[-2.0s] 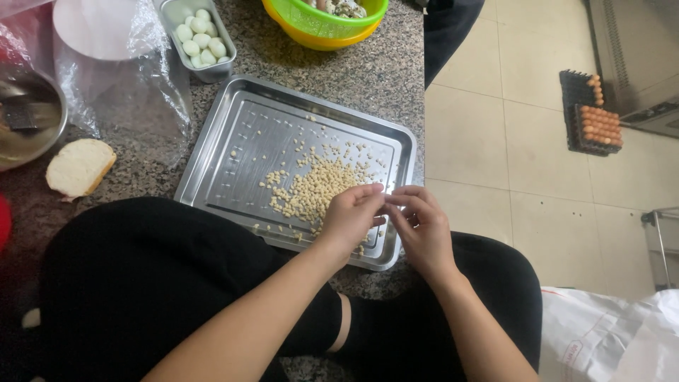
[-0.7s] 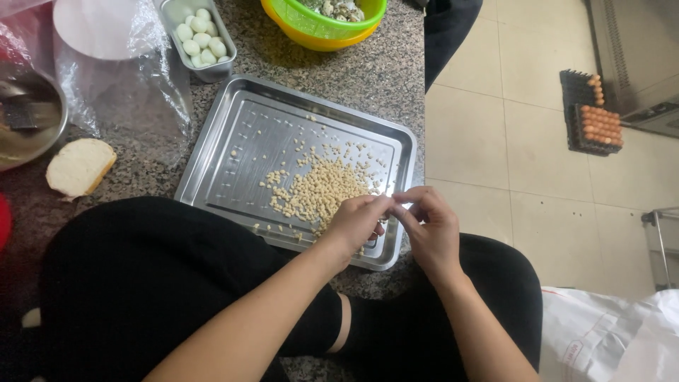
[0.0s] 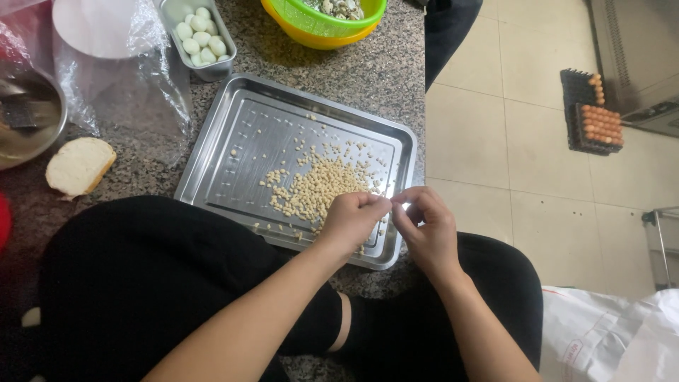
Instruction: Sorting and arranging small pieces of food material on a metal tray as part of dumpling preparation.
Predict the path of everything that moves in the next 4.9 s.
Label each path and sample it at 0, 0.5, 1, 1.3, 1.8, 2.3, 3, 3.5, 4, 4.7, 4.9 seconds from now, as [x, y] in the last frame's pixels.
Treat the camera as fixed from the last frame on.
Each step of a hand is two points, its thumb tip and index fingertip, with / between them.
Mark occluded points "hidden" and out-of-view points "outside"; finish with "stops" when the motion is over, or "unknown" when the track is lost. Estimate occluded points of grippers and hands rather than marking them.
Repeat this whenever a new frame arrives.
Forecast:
small pale dough lump: [387, 203] [376, 200] [364, 198] [377, 200] [380, 199] [366, 197] [384, 196] [385, 198] [382, 199] stops
left hand: [391, 206]/[387, 210] [377, 191]/[379, 212] [383, 196]/[378, 197] [377, 189]/[378, 186] [386, 204]/[380, 192] [385, 193]/[383, 193] [389, 204]/[385, 209] [385, 200]/[381, 213] [379, 196]/[380, 211] [377, 198]/[382, 200] [373, 202]/[382, 194]
right hand: [394, 203]/[393, 201] [409, 193]/[404, 202] [405, 195]/[398, 204] [384, 208]/[384, 196] [391, 204]/[391, 205] [405, 196]/[399, 202] [393, 202]/[389, 193] [394, 203]/[391, 200] [409, 196]/[398, 204] [396, 200]/[394, 202] [387, 206]/[387, 200]

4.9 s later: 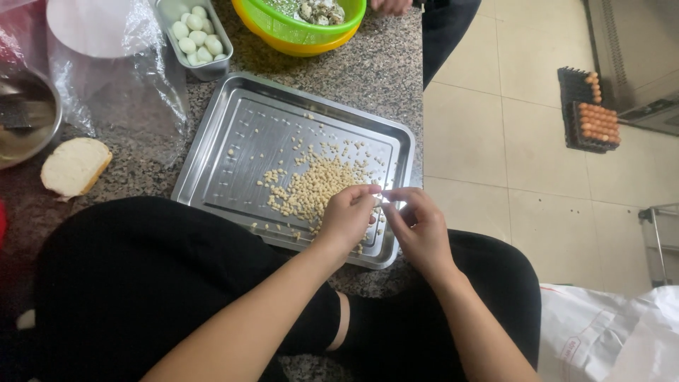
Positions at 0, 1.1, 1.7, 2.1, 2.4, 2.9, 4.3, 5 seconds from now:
left hand: [371, 202]/[381, 193] [381, 191]/[376, 187] [383, 200]/[374, 188] [384, 203]/[381, 190] [380, 188]/[379, 188] [384, 199]/[379, 191] stops
right hand: [386, 205]/[386, 199] [410, 190]/[401, 211] [388, 204]/[387, 199] [405, 202]/[400, 207] [405, 197]/[402, 202] [391, 204]/[389, 198] [391, 204]/[389, 199] [412, 195]/[399, 211]

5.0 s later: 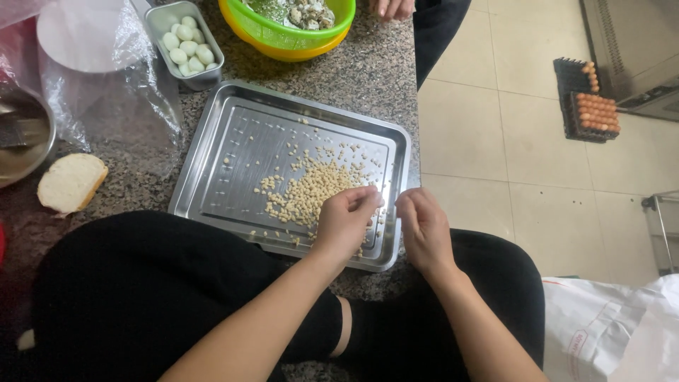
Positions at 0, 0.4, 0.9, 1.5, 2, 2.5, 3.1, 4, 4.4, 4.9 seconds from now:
left hand: [376, 198]/[372, 193] [377, 200]/[370, 192] [383, 210]/[373, 194] [373, 199]/[369, 191] [373, 204]/[367, 192] [371, 195]/[368, 189] [372, 203]/[366, 191] [374, 197]/[372, 200] [379, 209]/[374, 210] [376, 209]/[369, 213]
right hand: [407, 197]/[395, 213] [381, 207]/[382, 201] [388, 206]/[389, 208] [380, 210]/[388, 209] [382, 212]/[383, 208] [400, 198]/[396, 211] [380, 207]/[378, 200] [387, 208]/[385, 205] [380, 211]/[380, 203] [384, 214]/[382, 214]

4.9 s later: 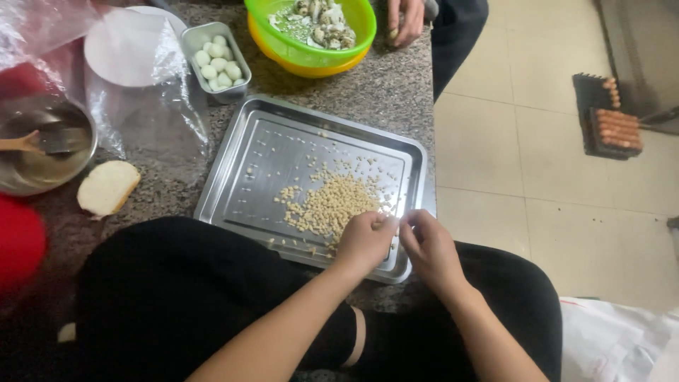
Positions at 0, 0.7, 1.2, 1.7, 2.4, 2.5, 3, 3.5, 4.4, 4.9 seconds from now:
small pale dough lump: [384, 223] [377, 216] [385, 215] [382, 218] [384, 209] [386, 211] [382, 216] [386, 220] [390, 216] [391, 210]
left hand: [396, 222]/[388, 225] [388, 213]/[385, 216] [390, 220]/[385, 208] [395, 225]/[387, 209] [391, 213]/[383, 204] [391, 213]/[382, 203] [393, 221]/[384, 202] [393, 216]/[392, 217] [398, 223]/[394, 204] [398, 209]/[394, 208]
right hand: [404, 227]/[401, 227] [403, 221]/[398, 217] [393, 226]/[394, 221] [392, 225]/[398, 226] [394, 224]/[395, 220] [394, 226]/[395, 220] [401, 221]/[401, 221] [400, 228]/[405, 228] [405, 229]/[409, 221] [406, 212]/[406, 228]

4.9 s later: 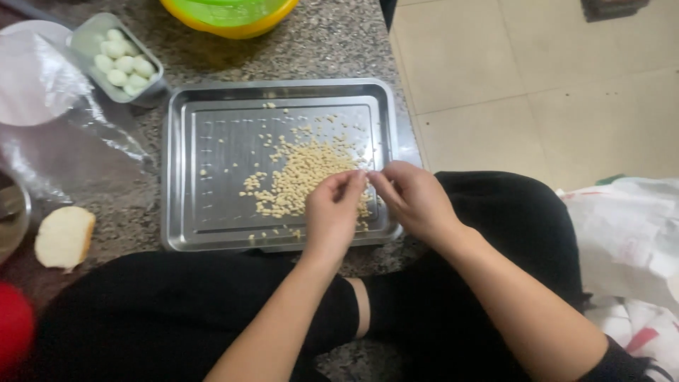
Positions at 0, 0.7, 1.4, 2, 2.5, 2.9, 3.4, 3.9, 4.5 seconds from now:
small pale dough lump: [359, 178] [353, 181] [352, 184] [351, 183] [349, 181] [347, 179] [342, 180] [342, 183] [354, 180]
left hand: [364, 176]/[362, 174] [364, 188]/[355, 173] [359, 181]/[362, 186] [353, 185]/[357, 192] [344, 186]/[354, 207] [350, 178]/[345, 187] [353, 184]/[343, 176] [352, 193]/[341, 176] [354, 180]/[361, 196]
right hand: [374, 175]/[381, 190] [369, 187]/[367, 180] [370, 177]/[375, 190] [367, 191]/[365, 183] [372, 188]/[379, 203] [361, 186]/[362, 180] [358, 191]/[353, 185] [359, 191]/[358, 187] [361, 187]/[361, 187]

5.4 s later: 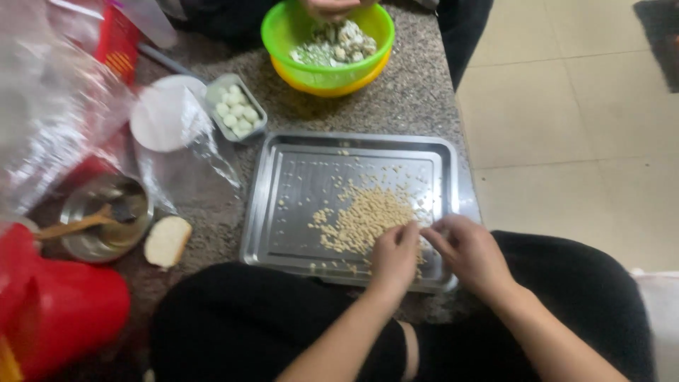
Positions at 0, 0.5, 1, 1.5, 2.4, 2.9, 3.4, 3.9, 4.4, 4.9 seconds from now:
left hand: [418, 228]/[424, 244] [413, 230]/[417, 244] [400, 217]/[411, 244] [395, 211]/[402, 213] [415, 224]/[411, 223] [395, 213]/[408, 221] [410, 229]/[415, 221] [423, 235]/[428, 241] [403, 221]/[414, 243] [419, 229]/[421, 238]
right hand: [426, 234]/[433, 232] [418, 238]/[414, 228] [428, 223]/[432, 231] [416, 228]/[416, 222] [432, 222]/[431, 231] [422, 227]/[428, 226] [421, 227]/[424, 225] [435, 224]/[436, 225] [421, 228]/[426, 220] [425, 227]/[423, 225]

